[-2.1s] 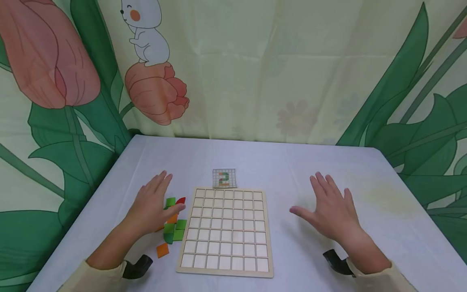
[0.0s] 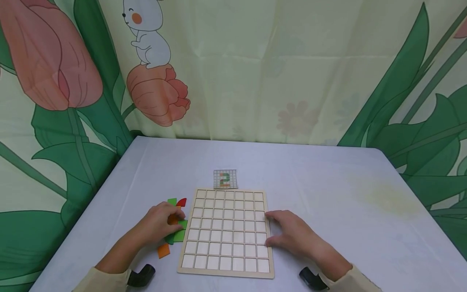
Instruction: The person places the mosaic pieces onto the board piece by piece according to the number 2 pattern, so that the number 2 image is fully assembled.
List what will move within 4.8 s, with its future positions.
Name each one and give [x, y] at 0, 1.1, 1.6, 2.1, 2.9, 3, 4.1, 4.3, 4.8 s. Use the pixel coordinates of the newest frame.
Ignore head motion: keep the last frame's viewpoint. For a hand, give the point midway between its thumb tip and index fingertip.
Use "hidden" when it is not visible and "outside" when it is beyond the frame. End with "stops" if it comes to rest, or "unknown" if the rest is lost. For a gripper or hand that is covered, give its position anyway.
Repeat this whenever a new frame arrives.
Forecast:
light green square tile: [182, 225] [182, 218] [193, 211] [207, 204] [216, 203] [217, 204] stops
left hand: [186, 227] [186, 221] [196, 213] [210, 207] [219, 204] [220, 204] [224, 204] stops

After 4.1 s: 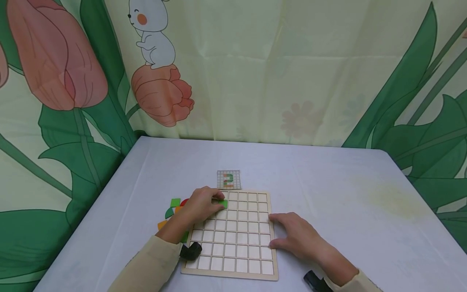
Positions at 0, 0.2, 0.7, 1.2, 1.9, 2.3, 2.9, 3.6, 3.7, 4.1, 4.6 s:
left hand: [227, 205] [227, 205] [228, 205] [225, 199] [195, 195] [181, 195] [179, 201] stops

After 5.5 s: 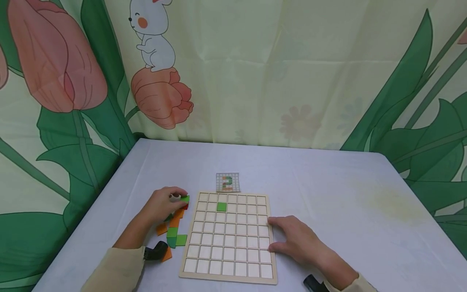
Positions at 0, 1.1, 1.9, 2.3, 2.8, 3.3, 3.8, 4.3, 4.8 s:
light green square tile: [185, 200] [219, 200] [229, 204] [231, 206] stops
left hand: [188, 200] [224, 202] [234, 206] [236, 207] [237, 209] [237, 209] [234, 208] [222, 202] [202, 194]

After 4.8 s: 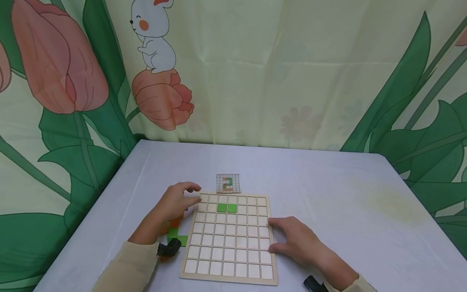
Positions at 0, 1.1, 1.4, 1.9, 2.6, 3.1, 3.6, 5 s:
red quarter-circle tile: hidden [186, 203] [188, 202] [188, 202] [188, 202] [192, 200] [205, 199] [233, 206]
left hand: [202, 195] [190, 205] [191, 204] [190, 202] [189, 202] [193, 200] [207, 201] [235, 206]

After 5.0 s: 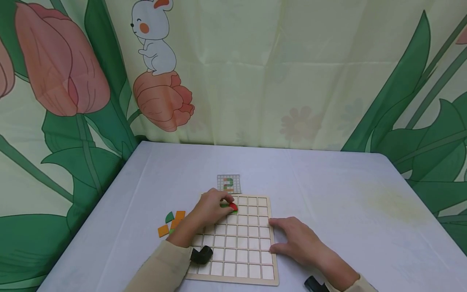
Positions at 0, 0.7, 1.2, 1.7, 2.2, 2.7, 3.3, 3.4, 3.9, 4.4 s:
red quarter-circle tile: [233, 207] [241, 208] stops
left hand: [236, 207] [244, 209] [246, 210] [246, 210] [244, 209] [235, 206] [213, 206] [209, 206] [189, 208] [182, 212]

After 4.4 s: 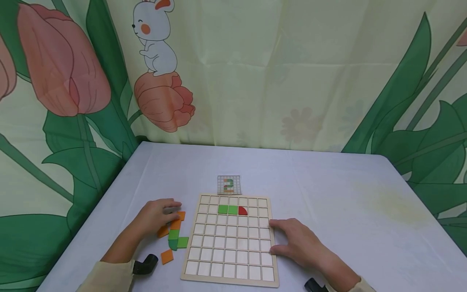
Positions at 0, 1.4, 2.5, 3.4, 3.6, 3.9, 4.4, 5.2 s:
orange square tile: [182, 216] [183, 211] [212, 209] [231, 218] [234, 219] [237, 219] [240, 220] [241, 222]
left hand: [183, 213] [183, 213] [213, 211] [233, 219] [235, 220] [238, 220] [241, 222] [242, 223]

